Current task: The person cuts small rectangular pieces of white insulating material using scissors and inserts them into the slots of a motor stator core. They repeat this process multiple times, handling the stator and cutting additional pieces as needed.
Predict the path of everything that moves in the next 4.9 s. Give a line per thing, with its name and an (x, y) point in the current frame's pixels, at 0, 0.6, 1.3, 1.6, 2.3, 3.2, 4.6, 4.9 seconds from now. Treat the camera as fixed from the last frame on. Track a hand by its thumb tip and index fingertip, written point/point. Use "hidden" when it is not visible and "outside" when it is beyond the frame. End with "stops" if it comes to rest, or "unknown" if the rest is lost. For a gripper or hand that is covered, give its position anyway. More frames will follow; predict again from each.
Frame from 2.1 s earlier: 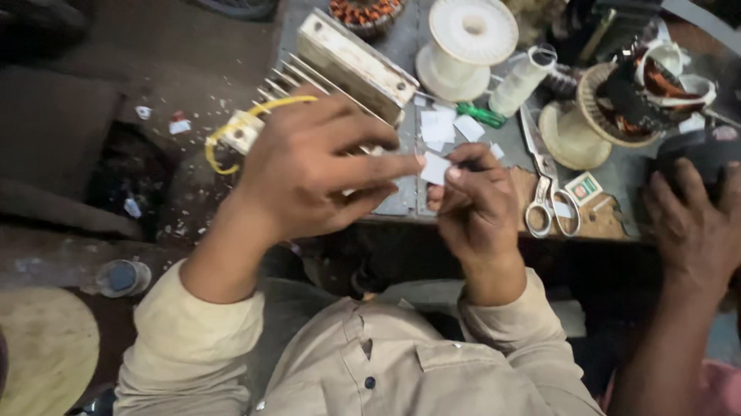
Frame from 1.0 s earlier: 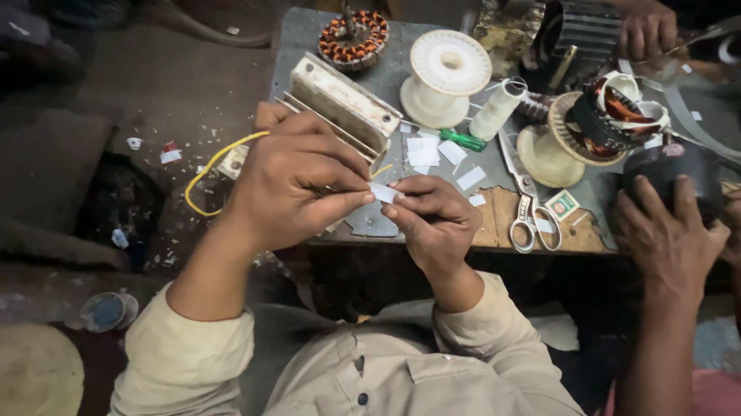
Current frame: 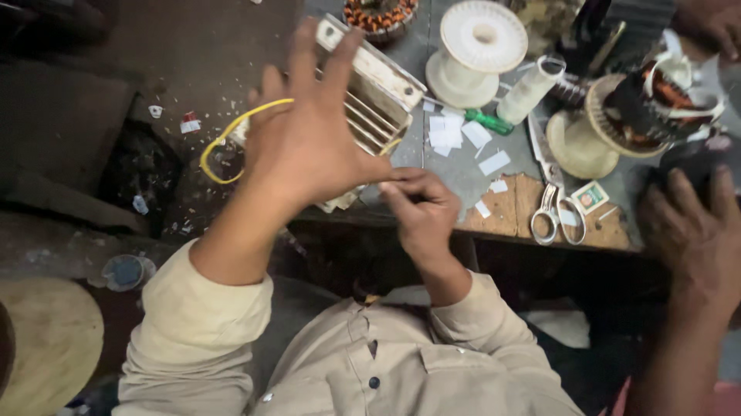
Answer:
cream finned motor stator housing: (347, 113) (304, 152) (304, 154) (307, 152) (312, 139) (353, 93) (345, 96) (345, 96)
small white insulation strip: hidden hidden hidden hidden hidden hidden (458, 128) (433, 153)
left hand: (380, 169)/(349, 30) (334, 195)/(264, 92) (340, 191)/(259, 100) (342, 188)/(266, 86) (352, 182)/(284, 64) (395, 135)/(370, 74) (417, 175)/(405, 90) (403, 162)/(410, 121)
right hand: (385, 186)/(395, 190) (336, 203)/(352, 207) (344, 218)/(355, 203) (336, 204)/(348, 194) (346, 193)/(353, 184) (459, 153)/(461, 126) (470, 135)/(472, 133) (451, 164)/(460, 152)

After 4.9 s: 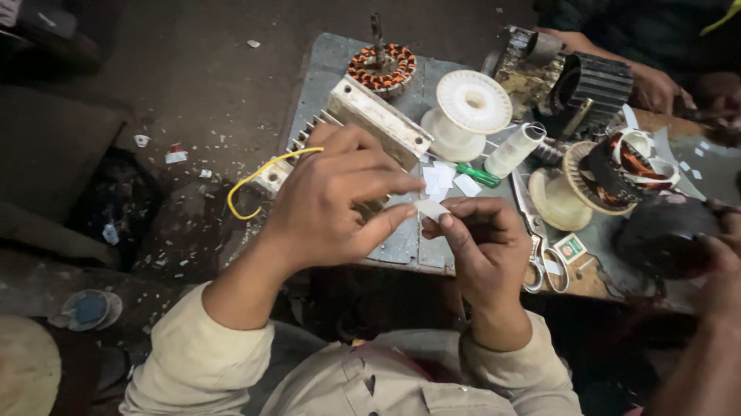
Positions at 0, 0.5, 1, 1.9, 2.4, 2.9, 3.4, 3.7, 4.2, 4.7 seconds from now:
cream finned motor stator housing: (353, 150) (353, 150) (353, 150) (279, 229) (263, 249) (275, 249) (277, 248) (279, 247) (318, 229) (346, 188)
small white insulation strip: (432, 209) (415, 219) (395, 211) (318, 268) (310, 271) (319, 270) (317, 271) hidden hidden hidden
left hand: (410, 221)/(420, 185) (394, 228)/(403, 208) (398, 221)/(397, 199) (291, 264)/(187, 204) (287, 298)/(167, 267) (308, 306)/(185, 280) (310, 307)/(188, 282) (313, 308)/(194, 281) (344, 290)/(247, 293) (371, 245)/(301, 215)
right hand: (449, 220)/(457, 210) (422, 242)/(433, 232) (401, 222)/(412, 226) (324, 276)/(346, 280) (314, 274)/(338, 277) (317, 287)/(334, 273) (317, 284)/(329, 269) (318, 276)/(325, 263) (354, 257)/(362, 248) (432, 228)/(431, 203)

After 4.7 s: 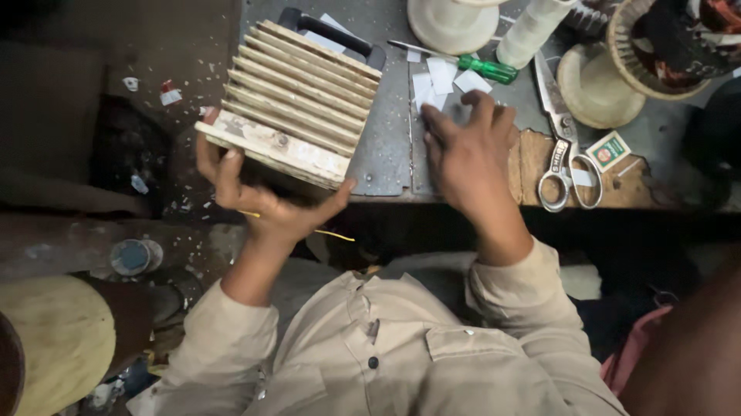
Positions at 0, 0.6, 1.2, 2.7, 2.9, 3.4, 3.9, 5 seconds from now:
cream finned motor stator housing: (299, 106) (296, 109) (296, 109) (296, 109) (296, 109) (290, 122) (245, 128) (240, 108)
small white insulation strip: (424, 91) (429, 141) (398, 246) (396, 247) (403, 227) (379, 230) (342, 188) (306, 147)
left hand: (348, 172)/(237, 151) (333, 279)/(310, 267) (370, 254)/(373, 240) (380, 260)/(374, 250) (346, 258)/(353, 227) (304, 154)/(283, 65) (242, 154)/(201, 73) (263, 133)/(206, 43)
right hand: (429, 140)/(425, 109) (420, 204)/(427, 164) (410, 262)/(409, 242) (398, 261)/(423, 254) (406, 240)/(431, 240) (376, 241)/(403, 242) (348, 199)/(375, 206) (305, 168)/(317, 148)

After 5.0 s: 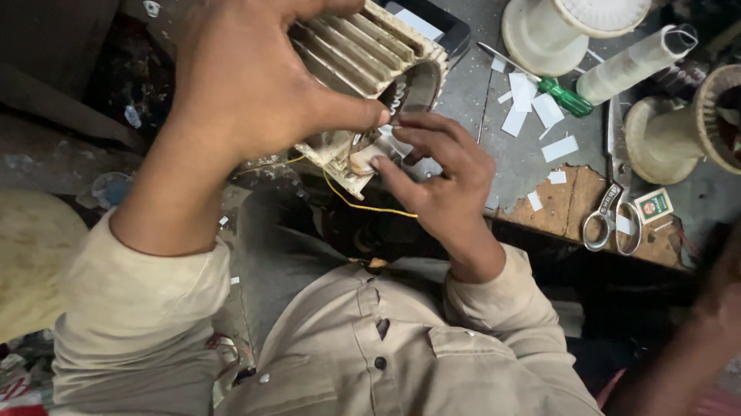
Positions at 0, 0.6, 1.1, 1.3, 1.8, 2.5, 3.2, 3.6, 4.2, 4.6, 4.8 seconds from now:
cream finned motor stator housing: (353, 81) (356, 82) (359, 86) (361, 87) (415, 101) (400, 101) (400, 101) (400, 101) (400, 101) (400, 101) (403, 107)
small white insulation strip: (514, 120) (514, 120) (514, 120) (514, 120) (508, 131) (536, 143) (505, 164) (498, 170) (479, 155) (477, 139) (470, 153)
left hand: (367, 112)/(342, 5) (371, 119)/(346, 6) (369, 123)/(349, 9) (372, 130)/(361, 17) (438, 165)/(434, 62) (497, 165)/(528, 130) (491, 169)/(506, 152) (482, 180)/(484, 164) (493, 164)/(481, 151) (490, 171)/(494, 89) (438, 158)/(414, 14)
right hand: (383, 155)/(403, 139) (384, 146)/(400, 130) (383, 136)/(401, 124) (450, 134)/(459, 121) (507, 173)/(512, 149) (524, 156)/(546, 153) (508, 188)/(517, 170) (505, 188)/(507, 186) (464, 171)/(474, 166) (489, 159)/(494, 167) (477, 167)/(490, 181)

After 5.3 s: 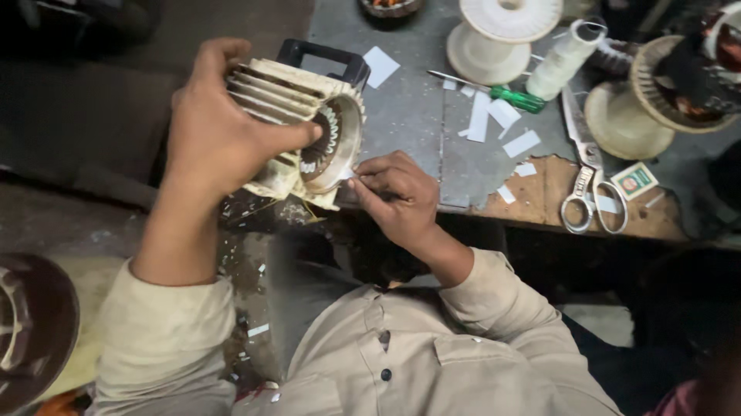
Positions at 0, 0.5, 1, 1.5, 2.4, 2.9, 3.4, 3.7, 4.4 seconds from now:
cream finned motor stator housing: (289, 127) (270, 123) (278, 125) (275, 137) (272, 147) (284, 127) (283, 126) (303, 133) (314, 131)
small white insulation strip: (347, 174) (313, 156) (314, 154) hidden hidden hidden hidden hidden hidden
small white insulation strip: (521, 143) (521, 143) (521, 143) (521, 143) (521, 143) (521, 143) (521, 143) (521, 143) (465, 193)
left hand: (312, 128)/(244, 47) (288, 128)/(214, 66) (299, 126)/(227, 62) (303, 150)/(246, 97) (281, 158)/(281, 157) (309, 132)/(240, 70) (307, 135)/(242, 74) (337, 155)/(271, 72) (359, 162)/(324, 112)
right hand: (353, 180)/(369, 187) (327, 164)/(343, 166) (318, 166)/(331, 158) (325, 182)/(328, 174) (317, 178)/(329, 166) (323, 168)/(329, 156) (332, 166)/(339, 157) (410, 171)/(416, 155) (478, 209)/(480, 195)

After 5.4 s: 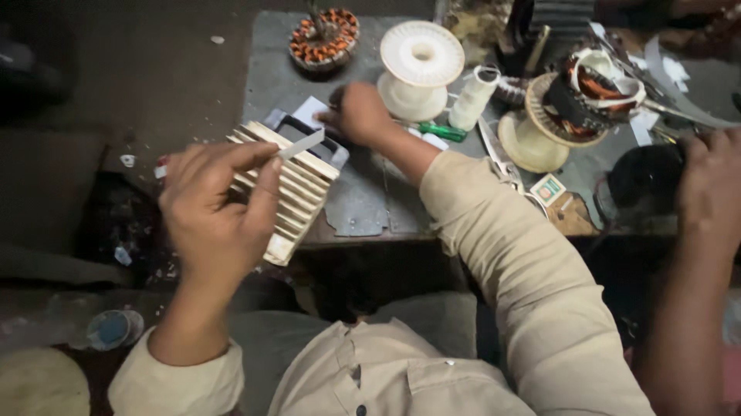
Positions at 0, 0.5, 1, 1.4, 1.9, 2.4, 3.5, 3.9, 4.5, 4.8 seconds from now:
small white insulation strip: (301, 144) (273, 115) (270, 100) (284, 107) (284, 105) (282, 105) (287, 124) (286, 121) (293, 129) (295, 130)
larger white square insulation sheet: (311, 113) (336, 82) (327, 93) (317, 107) (307, 101) (303, 102) (311, 120) (307, 111) (308, 117) (309, 117)
left hand: (278, 161)/(268, 154) (264, 143)/(247, 122) (257, 121)/(257, 114) (272, 125)/(266, 114) (273, 124)/(267, 116) (272, 122)/(265, 119) (277, 124)/(269, 114) (274, 119)/(266, 110) (276, 136)/(259, 104) (275, 139)/(261, 103)
right hand: (313, 113)/(331, 104) (349, 95)/(358, 88) (349, 113)/(359, 104) (335, 121)/(343, 108) (333, 116)/(342, 100) (333, 114)/(337, 101) (345, 127)/(351, 112) (315, 143)/(320, 123) stops

